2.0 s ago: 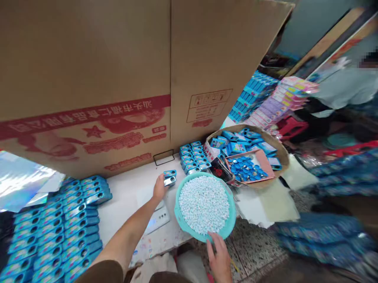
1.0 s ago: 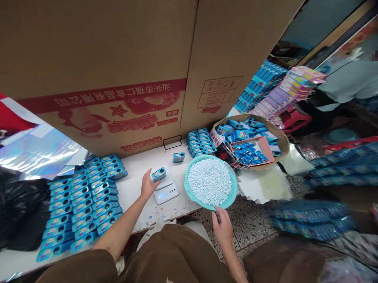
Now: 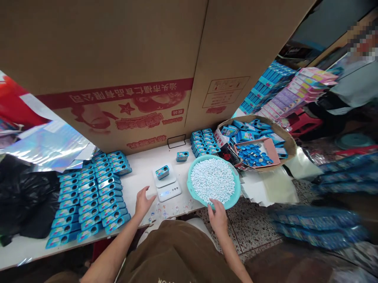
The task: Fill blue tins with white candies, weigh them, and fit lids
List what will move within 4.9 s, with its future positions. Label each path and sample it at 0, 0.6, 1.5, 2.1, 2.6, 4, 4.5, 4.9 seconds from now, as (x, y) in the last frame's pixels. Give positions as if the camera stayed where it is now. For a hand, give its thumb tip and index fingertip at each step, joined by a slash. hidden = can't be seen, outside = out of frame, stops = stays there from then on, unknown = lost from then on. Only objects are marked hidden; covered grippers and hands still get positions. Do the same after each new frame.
handful of white candies: hidden hidden (211, 183) (181, 167) (169, 163) (177, 165) (168, 164) (167, 165)
left hand: (154, 195)/(150, 188) (152, 204)/(147, 198) (154, 200)/(153, 196) (153, 196)/(152, 194) (148, 200)/(148, 198) (150, 197)/(150, 196) (150, 195)/(150, 194) (149, 193)/(149, 191)
right hand: (209, 205)/(209, 199) (196, 179)/(198, 180) (213, 175)/(212, 179) (183, 159)/(183, 163) (174, 156)/(171, 161) (182, 158)/(179, 162) (175, 156)/(169, 161) (173, 156)/(166, 162)

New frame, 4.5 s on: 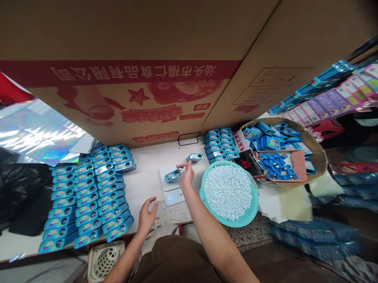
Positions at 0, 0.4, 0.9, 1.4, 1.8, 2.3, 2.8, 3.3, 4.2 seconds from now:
left hand: (157, 202)/(156, 199) (157, 201)/(156, 197) (172, 179)/(171, 176) (175, 174)/(175, 172) (176, 174)/(173, 171) (177, 173)/(176, 171) (170, 176)/(167, 172) (176, 175)/(173, 169) (170, 178)/(169, 174)
right hand: (191, 160)/(183, 165) (189, 161)/(180, 166) (191, 162)/(182, 167) (219, 185)/(219, 185) (216, 189)/(219, 185) (221, 191)/(222, 188) (224, 197)/(224, 193) (225, 201)/(226, 197) (222, 196)/(219, 194)

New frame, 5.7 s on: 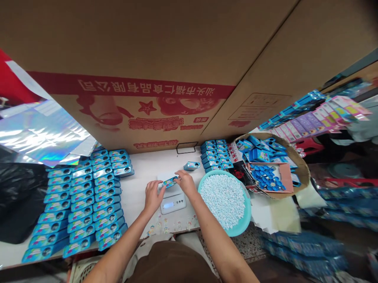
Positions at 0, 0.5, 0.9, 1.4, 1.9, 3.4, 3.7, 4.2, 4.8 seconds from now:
blue candy tin: (191, 166) (191, 166) (191, 166) (191, 166) (191, 166) (166, 201) (152, 220) (152, 216) (155, 218)
left hand: (165, 186)/(164, 183) (166, 183)/(164, 180) (169, 183)/(166, 178) (169, 186)/(165, 178) (192, 173)/(191, 164) (174, 210)/(170, 201) (152, 231)/(154, 222) (145, 225)/(152, 215) (149, 228)/(155, 220)
right hand: (175, 179)/(173, 174) (212, 202)/(210, 201) (228, 221)/(223, 220) (225, 214)/(224, 207) (222, 206)/(223, 198) (216, 205)/(215, 204) (220, 203)/(217, 202) (217, 195)/(215, 193) (174, 179)/(173, 180)

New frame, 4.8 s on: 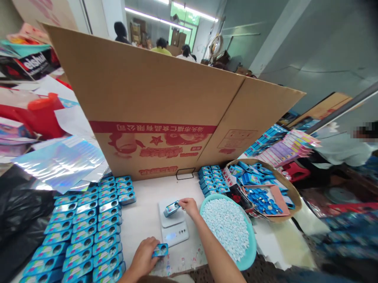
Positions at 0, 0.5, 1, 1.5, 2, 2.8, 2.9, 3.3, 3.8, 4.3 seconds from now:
blue candy tin: (172, 208) (172, 208) (172, 208) (172, 208) (178, 202) (217, 207) (217, 206) (189, 197) (179, 201) (179, 202)
blue candy tin: (160, 251) (162, 250) (162, 257) (164, 264) (162, 255) stops
left hand: (155, 259)/(161, 249) (157, 257)/(161, 249) (154, 262)/(161, 255) (164, 271)/(165, 253) (180, 205)/(179, 200) (216, 209)/(220, 204) (217, 209)/(220, 203) (192, 200)/(186, 194) (180, 207)/(177, 197) (171, 214)/(165, 204)
right hand: (179, 203)/(178, 204) (179, 205)/(178, 206) (182, 197)/(183, 201) (208, 208)/(206, 213) (227, 226)/(223, 227) (241, 229)/(232, 232) (241, 229)/(232, 232) (242, 233)/(235, 236) (239, 236)/(233, 240) (238, 237)/(233, 241)

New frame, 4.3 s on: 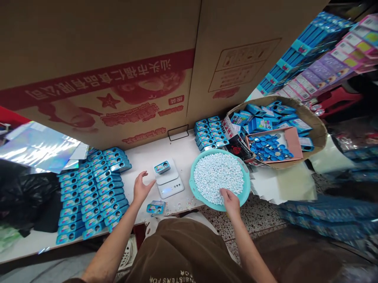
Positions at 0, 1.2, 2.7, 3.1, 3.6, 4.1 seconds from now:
blue candy tin: (162, 167) (127, 180) (118, 174) stops
blue candy tin: (156, 208) (156, 208) (164, 168) stops
left hand: (154, 180)/(147, 172) (125, 183)/(127, 176) (163, 173)/(162, 166) (158, 190)/(149, 180) (152, 216)/(150, 207) (150, 215)/(150, 208)
right hand: (222, 189)/(219, 191) (217, 191)/(215, 193) (223, 194)/(219, 195) (228, 199)/(223, 198) (224, 221)/(220, 215) (212, 211)/(210, 205)

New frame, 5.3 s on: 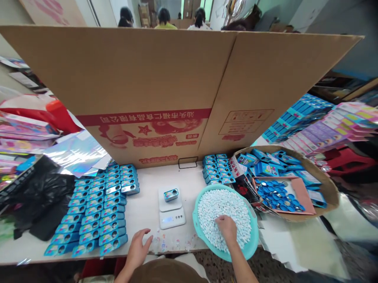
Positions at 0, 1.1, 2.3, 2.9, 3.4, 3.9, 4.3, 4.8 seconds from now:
blue candy tin: (171, 195) (171, 195) (174, 193) (172, 193) (198, 205) (217, 215) (218, 214) (172, 195)
left hand: (151, 236)/(151, 231) (150, 218)/(151, 214) (174, 202)/(174, 187) (171, 197)/(170, 191) (195, 208)/(200, 201) (208, 217)/(220, 210) (212, 218)/(220, 210) (175, 199)/(169, 195)
right hand: (218, 218)/(218, 221) (180, 195)/(179, 195) (212, 237)/(213, 234) (212, 236)/(214, 231) (225, 216)/(218, 214) (235, 214)/(225, 213) (234, 213)/(224, 213) (240, 226)/(233, 225)

